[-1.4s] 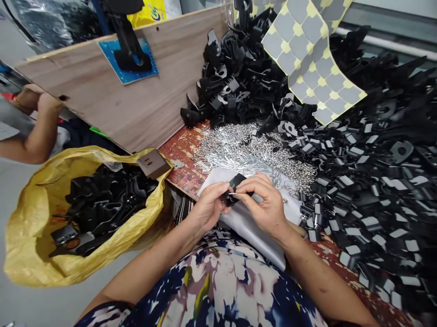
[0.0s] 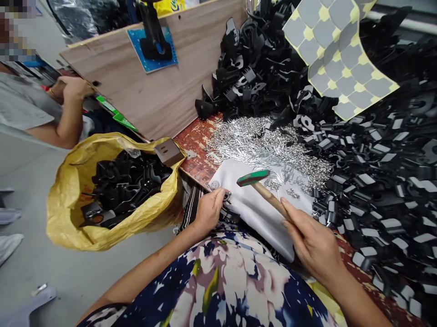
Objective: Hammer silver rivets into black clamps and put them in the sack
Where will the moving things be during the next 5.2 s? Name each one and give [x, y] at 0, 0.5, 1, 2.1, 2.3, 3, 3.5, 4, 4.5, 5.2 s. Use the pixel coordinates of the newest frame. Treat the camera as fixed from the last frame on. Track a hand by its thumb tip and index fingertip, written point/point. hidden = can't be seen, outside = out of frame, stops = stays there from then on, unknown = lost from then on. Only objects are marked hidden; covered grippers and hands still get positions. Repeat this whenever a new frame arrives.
wooden-handled hammer: [268, 194] [251, 204] [263, 200] stops
black plastic clamp: [225, 202] [222, 206] [241, 198] hidden hidden hidden hidden hidden hidden hidden
black plastic clamp: hidden hidden hidden [250, 176] [258, 187] [256, 190] [275, 189] [274, 189] [256, 181] [270, 190]
small black clamp jaw: hidden hidden hidden hidden hidden [346, 169] [299, 175] [278, 187] hidden hidden
left hand: [223, 191]/[228, 200] [220, 191]/[226, 197] [232, 185]/[235, 182] [254, 176]/[251, 170] [259, 188]/[254, 182] [256, 194]/[249, 194] [277, 194]/[271, 195] [276, 192]/[275, 193] [256, 189]/[251, 190] [273, 208]/[267, 211]
right hand: [284, 221]/[279, 200] [267, 221]/[260, 201] [250, 210]/[243, 207] [262, 186]/[252, 182] [310, 178]/[300, 167] [344, 171]/[342, 168] [304, 175]/[295, 171] [279, 191]/[268, 181] [297, 179]/[295, 182] [278, 202]/[278, 208]

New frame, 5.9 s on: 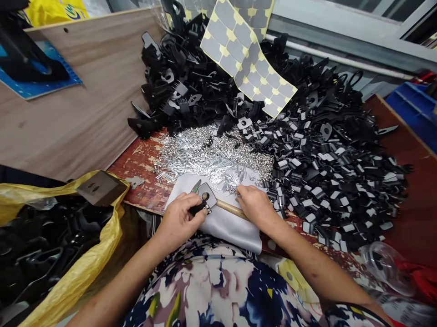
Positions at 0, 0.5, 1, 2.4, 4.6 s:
black plastic clamp: [204, 200] [202, 196] [199, 203] [192, 201] [136, 229]
silver rivet: hidden [229, 193] [198, 204] [196, 206] hidden
left hand: [207, 210]/[200, 218] [190, 190]/[198, 199] [195, 193]/[202, 199] [191, 215]/[185, 205] [143, 217]/[149, 217]
right hand: [242, 197]/[239, 197] [237, 194]/[236, 195] [205, 204]/[202, 211] [198, 208]/[198, 215] [234, 130]/[224, 119]

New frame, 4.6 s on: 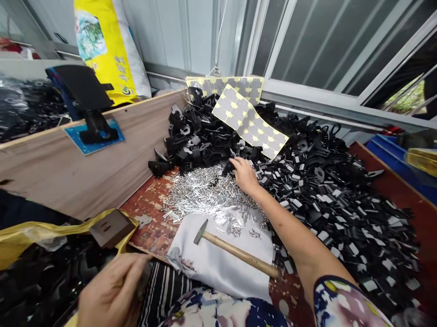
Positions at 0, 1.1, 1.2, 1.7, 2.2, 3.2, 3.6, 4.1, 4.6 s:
black plastic clamp: [228, 168] [215, 242] [218, 243] [239, 237] [235, 236] [226, 237] [217, 237] [209, 239] [209, 239]
small black clamp jaw: hidden hidden hidden [254, 224] [240, 239] hidden hidden hidden hidden
left hand: [152, 264]/[156, 265] [208, 238]/[207, 236] [212, 240]/[211, 237] [238, 244]/[235, 244] [237, 241]/[237, 245] [235, 247]/[224, 260] [219, 245]/[211, 256] [206, 241]/[201, 252] [206, 242]/[205, 248]
right hand: [237, 173]/[228, 163] [293, 204]/[280, 197] [288, 209]/[276, 204] [264, 225]/[258, 223] [239, 242]/[236, 241] [235, 262]/[223, 255] [237, 213]/[229, 217] [235, 205]/[226, 204] [231, 207]/[224, 210]

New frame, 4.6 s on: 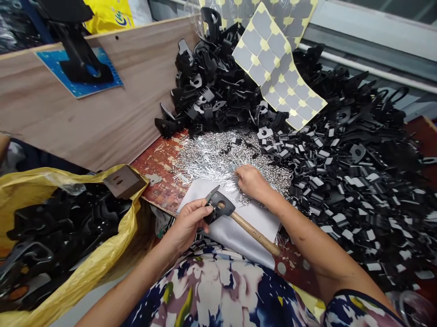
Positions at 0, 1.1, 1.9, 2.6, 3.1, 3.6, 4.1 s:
wooden-handled hammer: [242, 223] hidden hidden [233, 214] [229, 234] [232, 214] [247, 213]
black plastic clamp: [218, 206] [212, 203] [210, 205] [196, 245] [199, 238] [199, 239] [272, 186]
left hand: [215, 209]/[213, 213] [210, 200]/[210, 204] [211, 208]/[208, 214] [191, 228]/[196, 225] [196, 222]/[205, 226] [185, 232]/[188, 216] [210, 218]/[213, 212]
right hand: [242, 178]/[235, 179] [215, 212]/[210, 214] [210, 224]/[205, 224] [243, 227]/[248, 226] [257, 251]/[242, 233] [243, 229]/[237, 216] [280, 196]/[276, 199]

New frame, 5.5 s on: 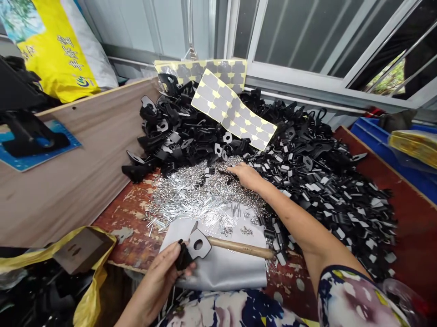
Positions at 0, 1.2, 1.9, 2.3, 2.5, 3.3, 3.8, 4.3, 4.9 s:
black plastic clamp: [193, 249] [214, 243] [203, 244] [196, 234] [195, 240] [191, 236] [209, 243] [205, 238] [197, 246]
left hand: [183, 246]/[190, 246] [214, 248]/[215, 250] [203, 247]/[206, 247] [196, 245]/[197, 249] [195, 249]/[194, 253] [197, 249]/[194, 252] [212, 258]/[206, 270] [199, 244]/[195, 252] [192, 237]/[197, 242]
right hand: [240, 175]/[225, 172] [220, 237]/[210, 236] [207, 249]/[198, 242] [221, 214]/[213, 214] [227, 200]/[221, 199] [219, 201]/[221, 205] [213, 257]/[218, 258] [235, 206]/[233, 211] [200, 245]/[202, 249]

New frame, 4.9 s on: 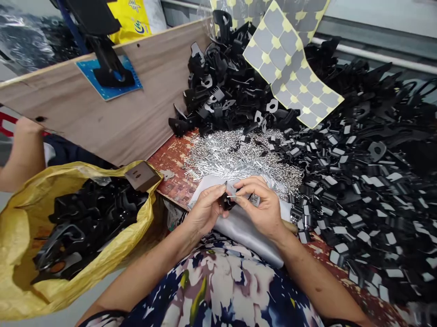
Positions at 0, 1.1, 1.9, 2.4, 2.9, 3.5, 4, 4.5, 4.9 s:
wooden-handled hammer: [288, 226] [288, 226] [242, 209] [248, 213] [231, 229] [256, 204] [274, 187] stops
black plastic clamp: [231, 196] [228, 201] [190, 218] [208, 224] [207, 225] [193, 220] [124, 202] hidden hidden
black plastic clamp: hidden hidden hidden hidden hidden hidden hidden [250, 138] [243, 198]
left hand: [228, 187]/[230, 195] [224, 194]/[225, 202] [192, 210]/[194, 206] [206, 213]/[214, 217] [202, 212]/[210, 218] [185, 214]/[189, 209] [156, 202]/[155, 197] [217, 204]/[216, 205] [246, 198]/[243, 198]
right hand: [235, 196]/[237, 199] [235, 204]/[227, 208] [239, 213]/[240, 208] [267, 232]/[259, 212] [256, 238]/[246, 219] [260, 205]/[247, 192] [263, 145]/[258, 147] [259, 146]/[256, 149] [265, 202]/[253, 202]

